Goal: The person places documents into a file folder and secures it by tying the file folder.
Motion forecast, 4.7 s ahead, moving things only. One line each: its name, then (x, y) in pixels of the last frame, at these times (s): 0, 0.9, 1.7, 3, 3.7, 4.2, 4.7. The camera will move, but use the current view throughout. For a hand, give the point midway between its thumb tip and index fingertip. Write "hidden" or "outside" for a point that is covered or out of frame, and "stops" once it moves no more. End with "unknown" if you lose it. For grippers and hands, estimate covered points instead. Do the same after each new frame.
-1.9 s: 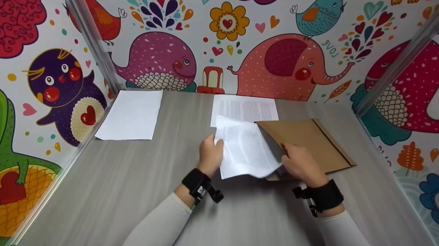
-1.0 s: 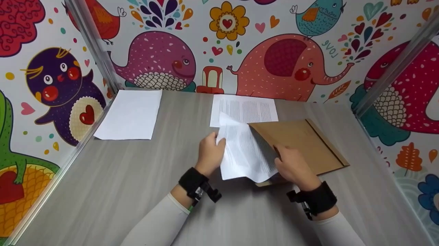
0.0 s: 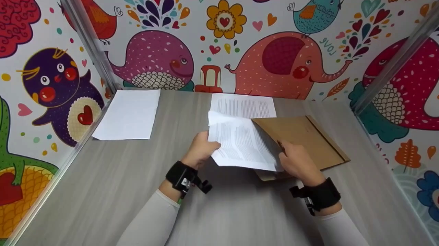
white sheet with printed text: (243, 142) (246, 146) (249, 150) (249, 138) (247, 143) (246, 144) (252, 152)
left hand: (221, 144) (226, 151) (233, 152) (227, 145) (228, 148) (230, 149) (239, 157)
right hand: (280, 151) (285, 153) (280, 149) (290, 145) (284, 147) (284, 149) (281, 150)

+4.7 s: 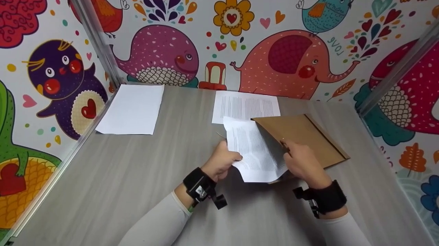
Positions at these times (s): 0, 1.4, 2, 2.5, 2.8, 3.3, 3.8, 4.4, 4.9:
brown paper file folder: (302, 140) (301, 136) (304, 132) (302, 136) (304, 135) (297, 134) (279, 135) (284, 135) (284, 145)
left hand: (243, 155) (243, 158) (246, 151) (248, 160) (253, 167) (258, 169) (255, 168) (253, 169) (252, 169)
right hand: (285, 150) (287, 147) (295, 143) (287, 151) (291, 153) (287, 153) (275, 158) (278, 156) (269, 162)

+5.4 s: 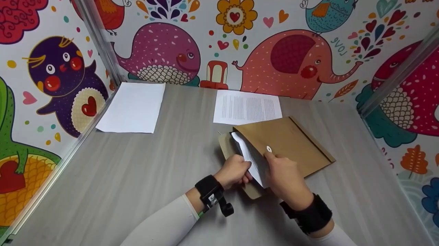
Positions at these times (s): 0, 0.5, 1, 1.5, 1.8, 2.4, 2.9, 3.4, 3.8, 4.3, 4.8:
brown paper file folder: (285, 147) (278, 150) (299, 141) (313, 138) (321, 140) (326, 139) (331, 139) stops
white sheet with printed text: (248, 107) (248, 107) (248, 107) (248, 107) (248, 107) (248, 107) (249, 108) (232, 113) (233, 123) (242, 123) (253, 128)
left hand: (249, 171) (251, 175) (243, 160) (225, 143) (221, 128) (227, 118) (228, 120) (220, 134) (218, 146) (218, 138) (217, 134)
right hand: (268, 165) (262, 170) (281, 161) (298, 159) (299, 157) (300, 156) (301, 143) (267, 136) (259, 140) (269, 131) (279, 134)

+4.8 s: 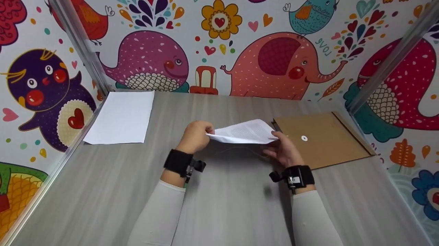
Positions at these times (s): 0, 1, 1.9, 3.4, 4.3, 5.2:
white sheet with printed text: (244, 133) (247, 109) (238, 132) (254, 133) (253, 132) (260, 138)
left hand: (208, 140) (206, 114) (213, 126) (222, 130) (221, 130) (235, 136)
right hand: (270, 137) (288, 120) (293, 147) (301, 146) (305, 146) (295, 146)

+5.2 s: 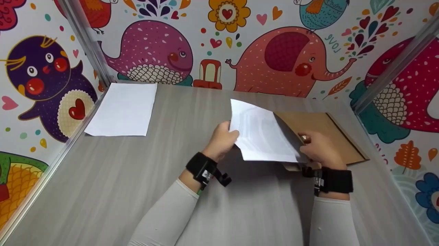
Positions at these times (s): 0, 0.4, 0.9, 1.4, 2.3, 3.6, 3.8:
brown paper file folder: (320, 135) (310, 136) (294, 135) (292, 133) (281, 139) (284, 136) (284, 135)
white sheet with printed text: (265, 135) (265, 145) (258, 147) (258, 145) (246, 141) (251, 143) (251, 143)
left hand: (240, 132) (254, 144) (250, 146) (251, 154) (247, 152) (228, 140) (218, 135)
right hand: (300, 144) (290, 147) (272, 148) (273, 144) (258, 144) (263, 146) (265, 147)

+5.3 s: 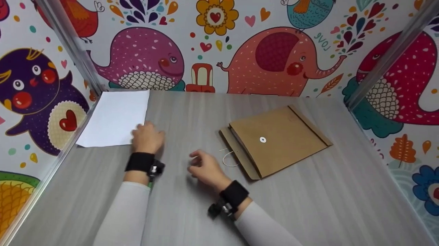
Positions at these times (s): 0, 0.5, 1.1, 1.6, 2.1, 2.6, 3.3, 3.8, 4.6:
brown paper file folder: (278, 140) (278, 140) (278, 140) (278, 140) (278, 140) (278, 140) (278, 140) (287, 139) (290, 135)
white sheet with a diagram: (116, 118) (118, 117) (145, 110) (182, 114) (195, 122) (202, 132) (204, 133) (203, 143) (205, 149)
left hand: (157, 132) (130, 141) (143, 127) (175, 118) (166, 109) (163, 111) (165, 122) (164, 131) (167, 132)
right hand: (190, 166) (160, 168) (177, 156) (219, 130) (241, 121) (241, 122) (258, 130) (259, 150) (258, 146)

